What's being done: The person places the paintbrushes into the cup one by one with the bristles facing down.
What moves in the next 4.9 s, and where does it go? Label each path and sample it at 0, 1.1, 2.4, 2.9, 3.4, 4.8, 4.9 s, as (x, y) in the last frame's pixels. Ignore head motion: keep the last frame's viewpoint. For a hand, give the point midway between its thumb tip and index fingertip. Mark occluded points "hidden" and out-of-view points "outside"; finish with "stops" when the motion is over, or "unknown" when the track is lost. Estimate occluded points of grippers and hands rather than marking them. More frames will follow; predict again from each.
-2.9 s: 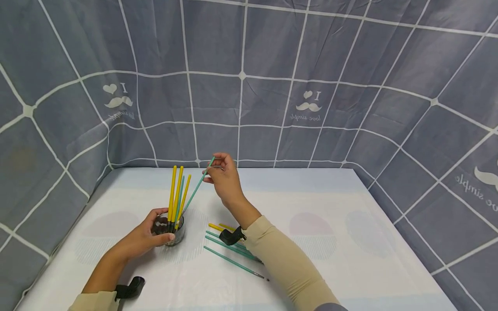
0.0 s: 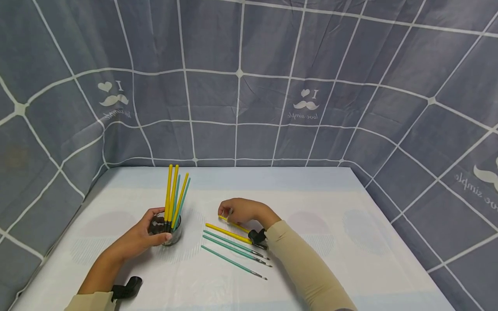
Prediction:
thin yellow paintbrush: (240, 228) (218, 203) (182, 203) stops
thick yellow paintbrush: (233, 236) (233, 236) (233, 236) (233, 236) (231, 233) (231, 224) (229, 220)
right hand: (221, 219) (213, 174) (188, 184) (194, 197) (205, 220) (208, 202) (207, 197)

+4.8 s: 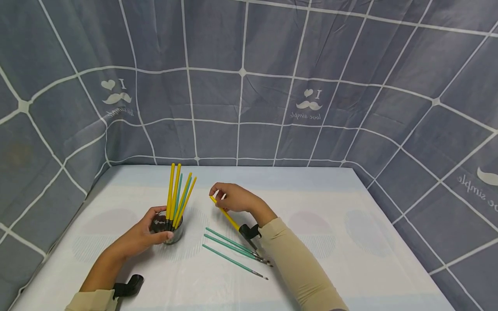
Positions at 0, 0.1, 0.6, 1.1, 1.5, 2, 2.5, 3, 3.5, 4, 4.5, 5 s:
thick yellow paintbrush: (233, 224) (231, 220) (219, 205) (202, 186) (190, 198) (182, 201) (187, 201) stops
teal paintbrush: (235, 244) (235, 244) (235, 244) (235, 244) (235, 244) (235, 244) (235, 244) (235, 244) (232, 243) (234, 241) (235, 228) (223, 217)
right hand: (210, 202) (209, 197) (214, 170) (216, 155) (200, 170) (191, 178) (199, 207) (206, 230) (207, 232) (210, 227) (209, 207) (208, 185)

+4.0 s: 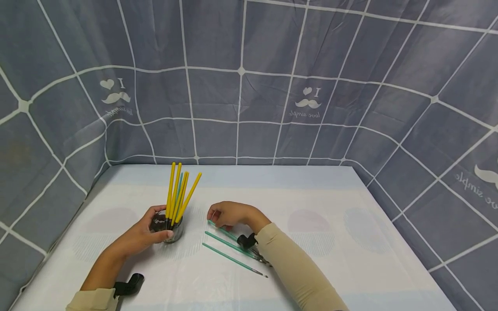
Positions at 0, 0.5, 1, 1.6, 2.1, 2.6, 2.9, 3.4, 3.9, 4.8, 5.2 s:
teal paintbrush: (233, 238) (234, 226) (223, 216) (201, 191) (189, 202) stops
long teal paintbrush: (237, 248) (237, 248) (237, 248) (237, 248) (237, 248) (237, 248) (237, 248) (237, 248) (235, 249) (234, 245) (234, 238)
right hand: (210, 226) (209, 205) (207, 184) (212, 162) (195, 178) (196, 184) (202, 202) (205, 230) (209, 238) (211, 229) (213, 210)

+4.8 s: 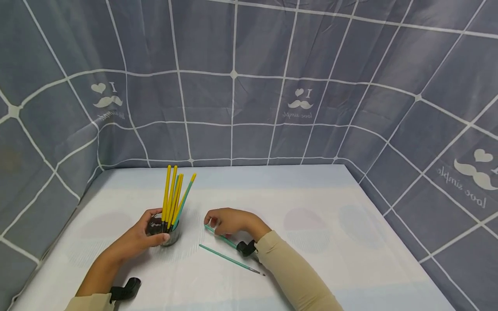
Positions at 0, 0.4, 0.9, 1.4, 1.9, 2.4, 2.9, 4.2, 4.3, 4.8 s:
long teal paintbrush: (233, 244) (232, 238) (222, 223) (199, 200) (189, 203) (183, 207) stops
fine-tipped teal paintbrush: (232, 260) (232, 260) (232, 260) (232, 260) (232, 260) (232, 260) (232, 260) (237, 259) (238, 255) (229, 229)
right hand: (208, 230) (209, 211) (210, 190) (205, 166) (196, 176) (192, 186) (197, 238) (206, 233) (205, 226) (210, 189)

